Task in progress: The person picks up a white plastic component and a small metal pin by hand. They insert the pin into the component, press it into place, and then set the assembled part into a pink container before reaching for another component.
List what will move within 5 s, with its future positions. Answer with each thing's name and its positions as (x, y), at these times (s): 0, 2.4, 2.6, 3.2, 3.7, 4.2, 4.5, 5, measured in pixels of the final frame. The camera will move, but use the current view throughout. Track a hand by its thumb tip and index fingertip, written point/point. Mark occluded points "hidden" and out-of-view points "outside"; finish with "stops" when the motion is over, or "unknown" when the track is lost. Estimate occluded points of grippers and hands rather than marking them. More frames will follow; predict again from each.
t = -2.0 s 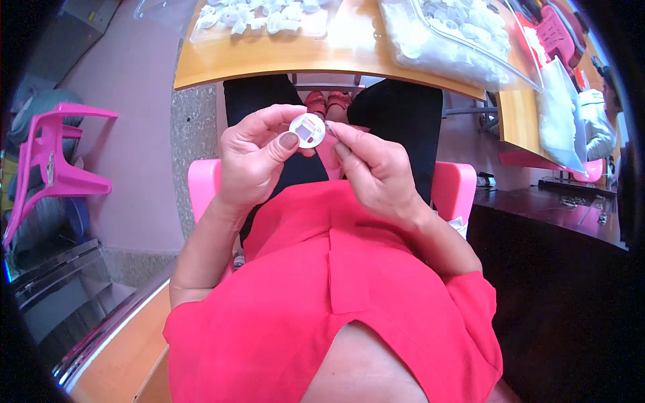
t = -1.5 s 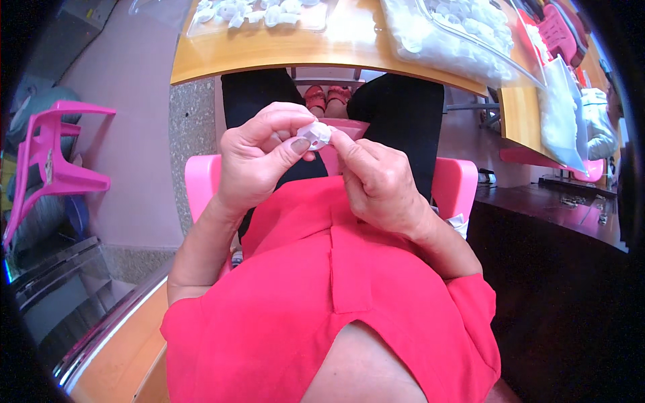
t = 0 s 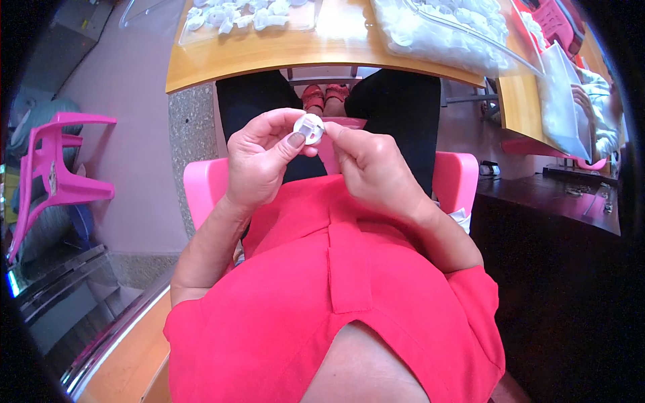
thin metal tool with translucent handle: (348, 145) (346, 151) (350, 155) (362, 166) (368, 161) (362, 163) stops
left hand: (301, 137)/(306, 115) (303, 142)/(306, 110) (306, 144)/(308, 112) (313, 148)/(315, 124) (309, 139)/(313, 123) (295, 139)/(311, 120) (305, 142)/(314, 123) (311, 142)/(313, 120)
right hand: (341, 153)/(322, 135) (332, 155)/(329, 147) (330, 160)/(328, 148) (336, 160)/(336, 146) (346, 166)/(338, 138) (355, 168)/(341, 139) (346, 169)/(336, 146) (340, 165)/(338, 149)

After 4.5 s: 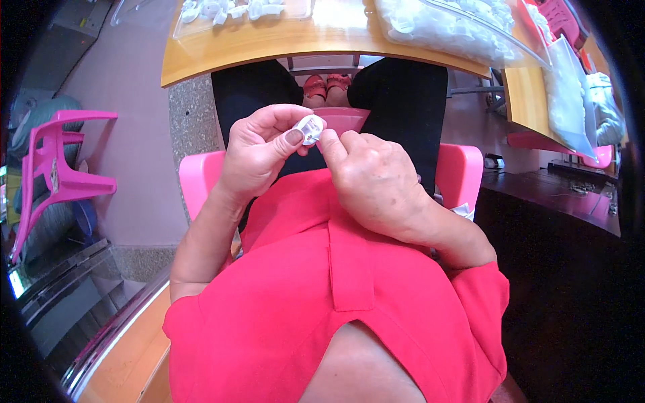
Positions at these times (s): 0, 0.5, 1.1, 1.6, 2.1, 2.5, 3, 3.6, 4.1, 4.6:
round white plastic component: (309, 130) (309, 125) (296, 118) (302, 124) (309, 129) (309, 133) (311, 135) outside hidden hidden
thin metal tool with translucent handle: (363, 158) (363, 157) (363, 134) (362, 146) (372, 147) (370, 152) (369, 154) (400, 129) (378, 153) (381, 152)
left hand: (300, 133)/(310, 113) (306, 133)/(309, 110) (279, 115)/(296, 99) (282, 120)/(305, 105) (289, 121)/(311, 108) (292, 122)/(313, 113) (298, 126)/(315, 117) outside (469, 7)/(470, 1) outside
right hand: (343, 161)/(332, 137) (338, 156)/(336, 140) (342, 138)/(341, 120) (336, 150)/(341, 131) (338, 151)/(349, 143) (338, 156)/(336, 130) (327, 157)/(340, 148) (379, 135)/(375, 121) (361, 153)/(358, 143) (364, 151)/(361, 147)

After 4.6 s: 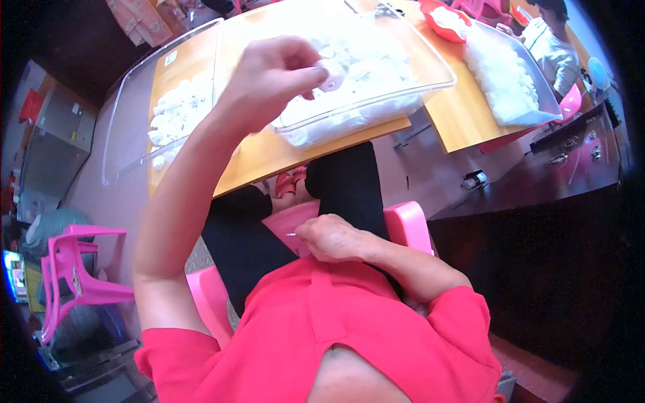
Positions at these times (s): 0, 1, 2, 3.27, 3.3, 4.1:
round white plastic component: (330, 76) (253, 259) (248, 258) (254, 249) (254, 249) (264, 255)
thin metal tool with translucent handle: (326, 239) (274, 254) (282, 261) (290, 252) (290, 252) (305, 255)
left hand: (321, 81)/(320, 77) (253, 261)/(251, 246) (245, 266)/(249, 242) (251, 257)/(250, 232) (252, 257)/(251, 232) (261, 260)/(262, 239)
right hand: (312, 243)/(309, 240) (262, 253)/(253, 245) (287, 267)/(267, 251) (293, 255)/(266, 238) (293, 255)/(267, 238) (298, 260)/(285, 251)

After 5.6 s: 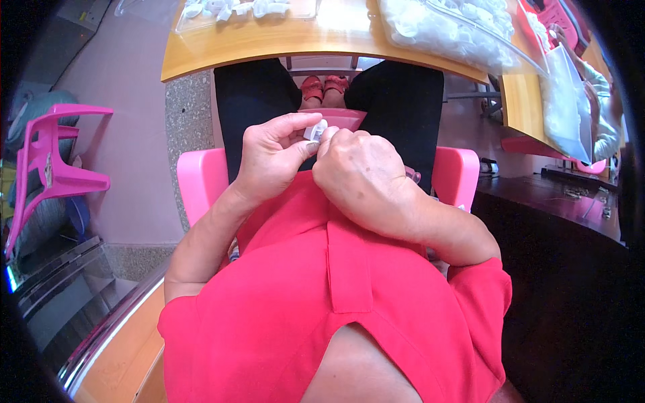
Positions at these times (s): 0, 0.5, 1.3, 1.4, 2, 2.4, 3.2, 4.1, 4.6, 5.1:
round white plastic component: (315, 131) (307, 119) (312, 125) (312, 126) (312, 124) (316, 129) (317, 142) hidden hidden hidden
thin metal tool with translucent handle: (369, 158) (373, 142) (370, 154) (370, 155) (379, 150) (376, 151) (373, 157) (377, 149) (374, 155) (388, 136)
left hand: (320, 144)/(322, 117) (300, 126)/(308, 103) (301, 131)/(312, 107) (303, 133)/(314, 109) (298, 121)/(317, 109) (303, 125)/(319, 112) (311, 135)/(321, 125) outside (445, 13)/(443, 7) (446, 0)/outside
right hand: (341, 161)/(342, 144) (360, 150)/(355, 132) (342, 150)/(346, 128) (341, 151)/(344, 132) (352, 156)/(355, 141) (340, 151)/(349, 143) (346, 159)/(349, 144) (364, 151)/(356, 137) (363, 155)/(351, 149) (373, 130)/(358, 121)

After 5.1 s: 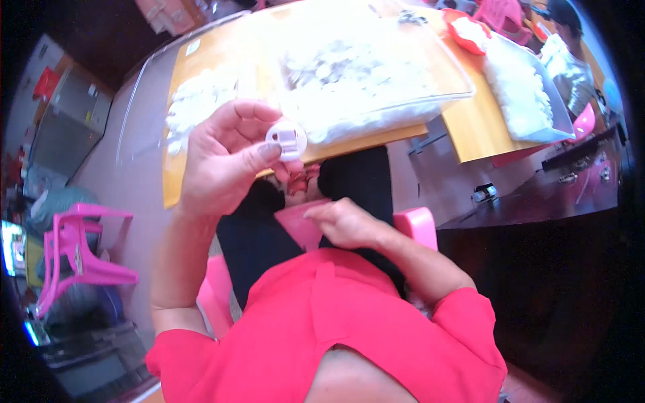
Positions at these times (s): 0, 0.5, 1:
round white plastic component: (286, 140) (253, 243) (257, 243)
thin metal tool with translucent handle: (335, 223) (303, 258) (294, 256)
left hand: (273, 146)/(278, 115) (257, 264)/(249, 224) (252, 251)/(251, 229)
right hand: (320, 222)/(307, 218) (296, 255)/(278, 238) (289, 256)/(274, 238)

